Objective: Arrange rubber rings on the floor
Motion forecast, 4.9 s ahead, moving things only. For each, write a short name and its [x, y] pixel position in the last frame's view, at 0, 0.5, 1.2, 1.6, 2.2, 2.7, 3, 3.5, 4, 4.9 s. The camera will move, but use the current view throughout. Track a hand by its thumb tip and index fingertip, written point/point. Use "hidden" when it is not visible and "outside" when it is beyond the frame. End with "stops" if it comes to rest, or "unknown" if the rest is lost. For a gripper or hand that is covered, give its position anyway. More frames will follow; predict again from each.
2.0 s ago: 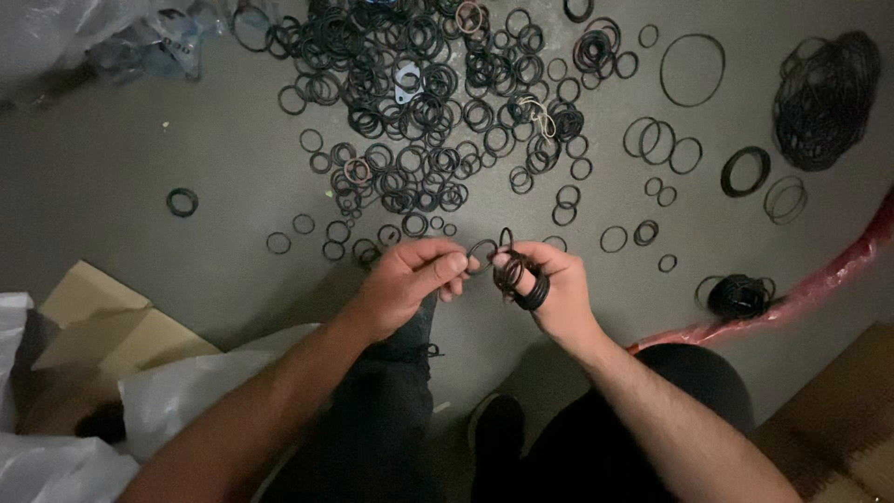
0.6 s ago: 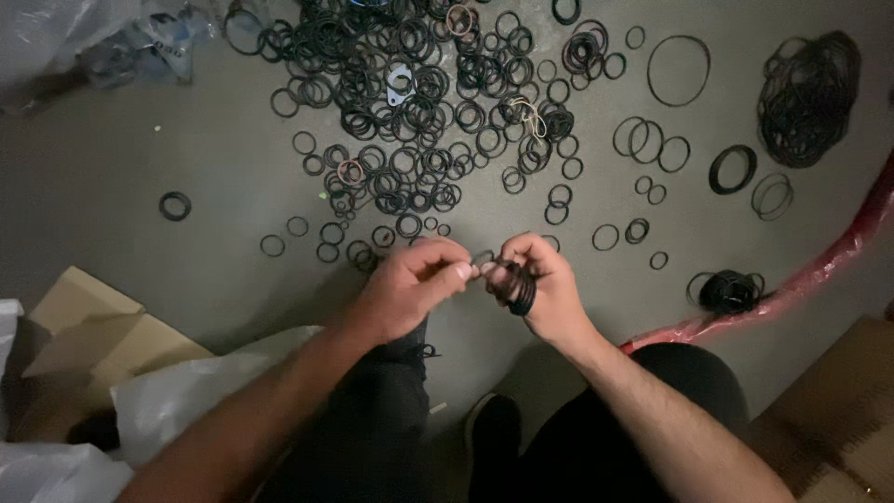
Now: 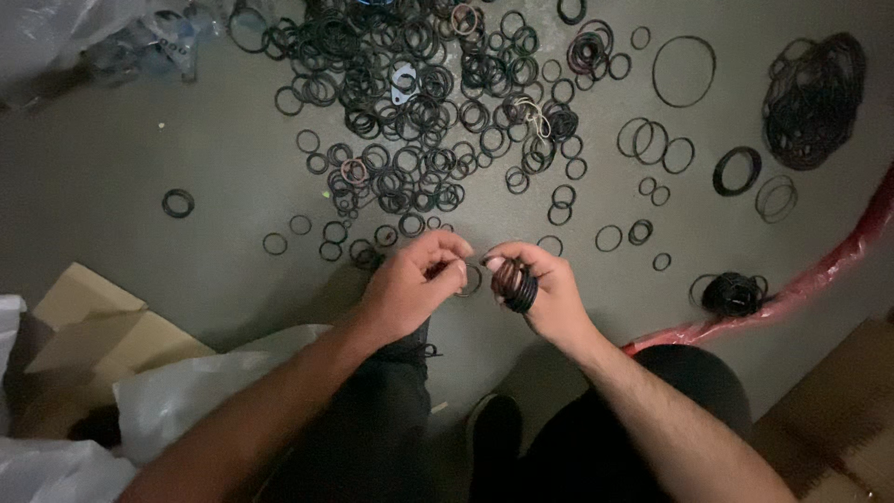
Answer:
bunch of black rubber rings: [515, 286] [513, 285] [503, 292] [513, 290] [533, 307] [535, 304] [536, 296] [546, 289] stops
black rubber ring: [468, 278] [477, 268] [473, 263] [503, 266] [504, 262] [506, 275] [505, 261] [517, 256] hidden hidden
black rubber ring: hidden hidden hidden hidden hidden [382, 161] [503, 251] [512, 257] stops
left hand: [459, 267]/[466, 259] [471, 267]/[467, 262] [470, 278]/[461, 280] [490, 291]/[486, 290] [374, 178]/[375, 169] [381, 163]/[376, 164] [482, 238]/[486, 241] [496, 249]/[501, 254] [496, 254]/[502, 257] [492, 257]/[499, 259]
right hand: [491, 265]/[489, 267] [483, 265]/[485, 270] [477, 280]/[490, 276] [483, 276]/[489, 272] [513, 275]/[493, 261] [510, 279]/[503, 272] [508, 278]/[510, 280] [517, 270]/[523, 281] [513, 267]/[517, 265] [514, 269]/[518, 274]

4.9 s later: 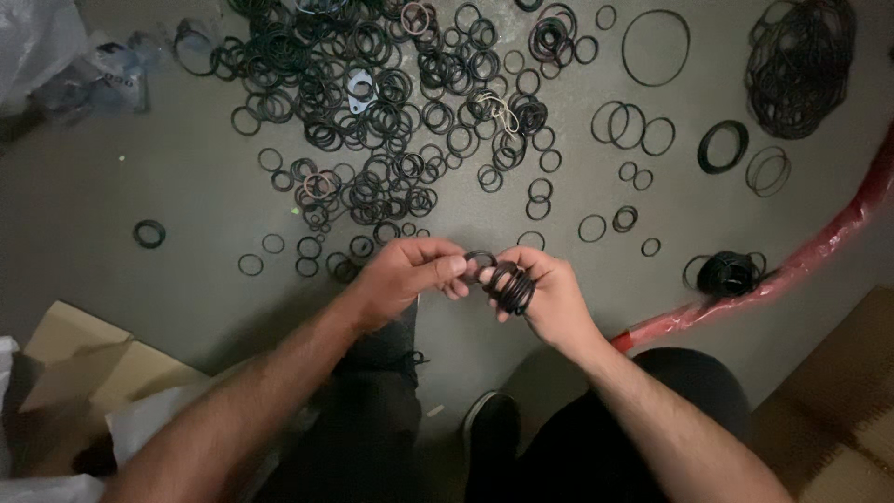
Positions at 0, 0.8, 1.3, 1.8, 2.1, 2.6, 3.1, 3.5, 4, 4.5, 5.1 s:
bunch of black rubber rings: [513, 289] [513, 288] [511, 286] [513, 286] [513, 277] [525, 295] [531, 304] [526, 303] [524, 302] [525, 302] [517, 308]
thin black rubber ring: hidden hidden hidden hidden hidden hidden hidden [368, 185] [474, 253] [481, 261] [481, 270]
black rubber ring: hidden hidden hidden hidden hidden hidden hidden hidden [466, 255] [477, 263] [478, 269]
left hand: [460, 263]/[471, 263] [462, 261]/[474, 266] [466, 267]/[474, 263] [473, 280]/[478, 272] [474, 275]/[475, 275] [375, 213]/[377, 204] [369, 178]/[356, 164] [364, 181]/[360, 174] [468, 242]/[473, 232] [465, 255]/[480, 229] [466, 254]/[476, 240]
right hand: [483, 274]/[489, 279] [486, 273]/[494, 281] [488, 272]/[496, 281] [494, 269]/[496, 262] [502, 262]/[499, 252] [497, 273]/[524, 278] [495, 283]/[521, 287] [491, 284]/[519, 287] [493, 281]/[492, 264] [497, 277]/[494, 269] [483, 293]/[486, 283]

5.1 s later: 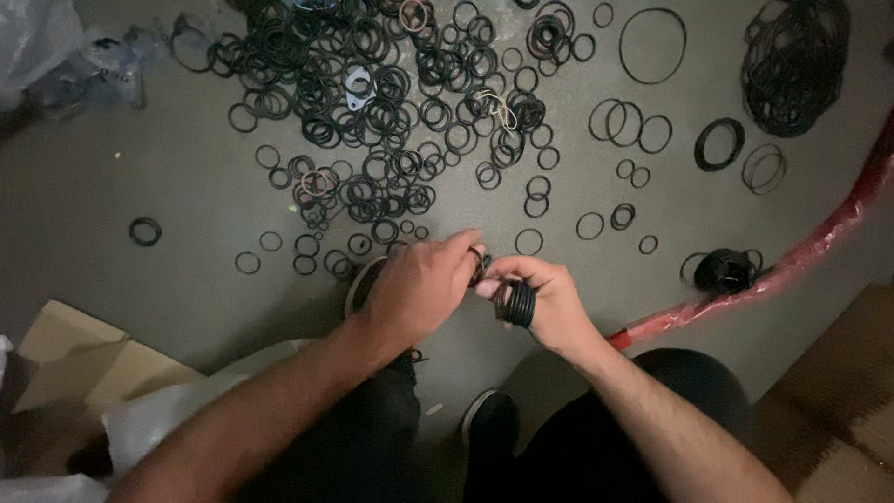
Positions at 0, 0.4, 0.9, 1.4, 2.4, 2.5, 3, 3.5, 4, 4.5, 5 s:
bunch of black rubber rings: [515, 303] [528, 292] [526, 288] [522, 289] stops
black rubber ring: [476, 264] [482, 254] [480, 254] [475, 264] [142, 234] stops
black rubber ring: hidden hidden hidden hidden hidden hidden hidden hidden [389, 187] [470, 263] [359, 239]
left hand: [465, 250]/[474, 236] [472, 258]/[481, 240] [466, 255]/[477, 255] [463, 266]/[472, 268] [122, 241]/[133, 242] [124, 242]/[135, 241] [126, 236]/[110, 237] [376, 168]/[368, 159] [389, 183]/[384, 187] [458, 260]/[460, 257] [347, 222]/[348, 220]
right hand: [481, 289]/[484, 279] [498, 266]/[498, 264] [497, 264]/[499, 270] [496, 269]/[495, 273] stops

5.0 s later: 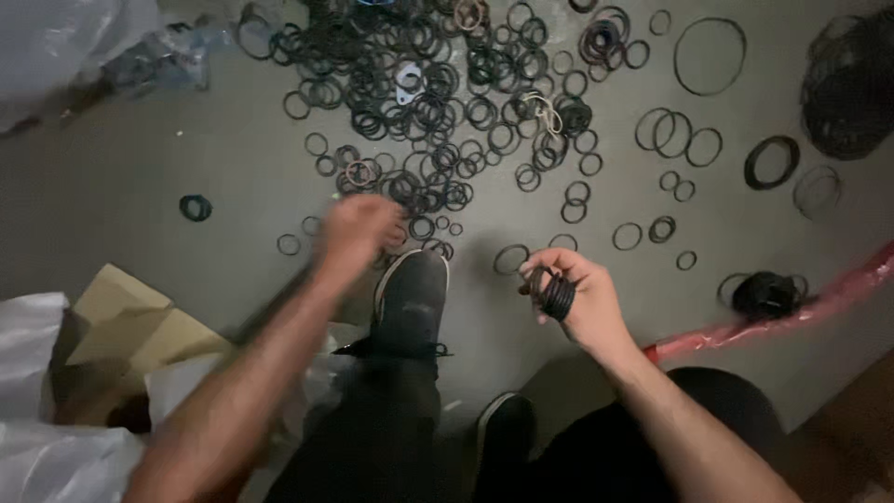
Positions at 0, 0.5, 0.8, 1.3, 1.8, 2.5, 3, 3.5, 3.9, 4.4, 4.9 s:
thin black rubber ring: [511, 260] [504, 267] [511, 269] [504, 269] [510, 261] [509, 269] [513, 269] [519, 271] [517, 271] [501, 272] [506, 279]
black rubber ring: [397, 231] [275, 215] [209, 207] stops
black rubber ring: hidden hidden hidden [470, 227] [515, 258] [263, 192] [221, 203] stops
black rubber ring: hidden hidden hidden hidden hidden hidden hidden hidden [344, 200] [498, 272] [505, 281]
left hand: [387, 213]/[386, 212] [256, 204]/[248, 201] [356, 199]/[347, 193] [454, 234]/[446, 222] [488, 265]/[491, 259] [261, 202]/[262, 200] [292, 186]/[287, 186] [350, 192]/[340, 187] [345, 198]/[338, 198] [483, 268]/[483, 253] [490, 287]/[491, 282]
right hand: [528, 272]/[528, 270] [524, 278]/[526, 280] [532, 277]/[532, 277] [523, 279]/[520, 281] [524, 274]/[523, 274] [529, 277]/[526, 278] [531, 280]/[527, 279] [540, 281]/[537, 283] [533, 282]/[533, 283] [522, 285]/[521, 286] [524, 286]/[520, 286]

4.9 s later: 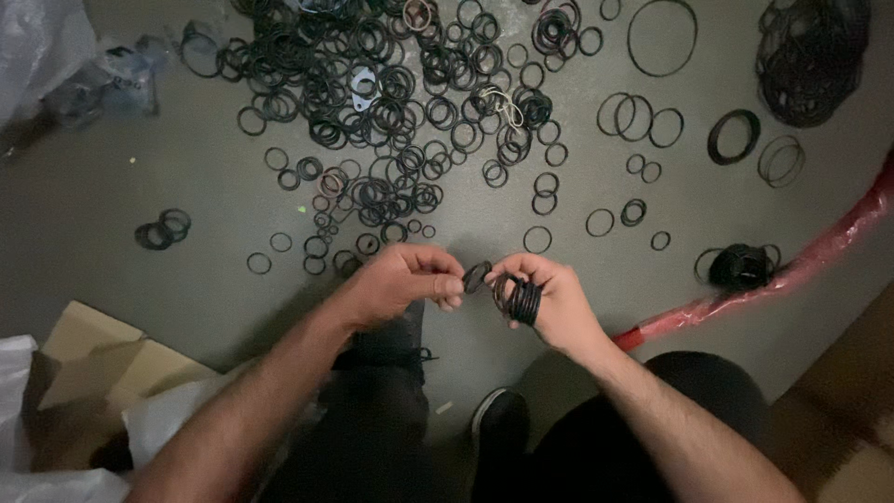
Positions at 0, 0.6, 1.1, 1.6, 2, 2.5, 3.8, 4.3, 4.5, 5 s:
thin black rubber ring: [478, 275] [477, 271] [483, 270] [490, 264] [478, 255] [479, 269] [482, 262] [485, 266] [485, 268] [479, 275]
black rubber ring: [474, 278] [169, 224] [169, 232] stops
black rubber ring: hidden hidden hidden hidden [488, 278] [488, 286] [208, 218] stops
black rubber ring: hidden hidden hidden hidden hidden hidden hidden hidden [391, 239] [476, 277]
left hand: [461, 285]/[463, 280] [185, 229]/[180, 227] [321, 249]/[320, 231] [335, 233]/[329, 235] [448, 255]/[451, 252] [460, 273]/[462, 264] [293, 221]/[275, 217] [362, 246]/[356, 254] [395, 243]/[389, 239] [462, 280]/[462, 260]
right hand: [496, 281]/[492, 281] [495, 279]/[496, 279] [503, 279]/[500, 280] [511, 269]/[505, 275] [505, 283]/[489, 276] [499, 281]/[497, 280] [502, 272]/[499, 273] [502, 276]/[501, 278] [505, 277]/[502, 278] [500, 285]/[496, 283]

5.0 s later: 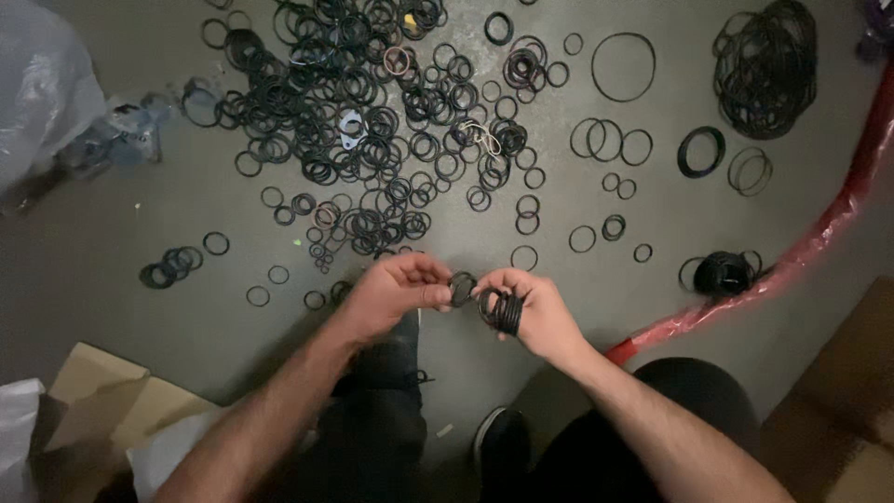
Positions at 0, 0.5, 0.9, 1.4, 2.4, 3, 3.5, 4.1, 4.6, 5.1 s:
black rubber ring: [460, 289] [453, 299] [449, 300] [449, 299] [202, 252] stops
black rubber ring: hidden hidden hidden hidden hidden [384, 265] [389, 254] [461, 282] stops
left hand: [447, 294]/[448, 275] [441, 303]/[443, 290] [437, 301]/[441, 288] [433, 291]/[437, 280] [356, 268]/[350, 262] [378, 267]/[372, 268] [380, 253]/[376, 246] [446, 282]/[446, 274] stops

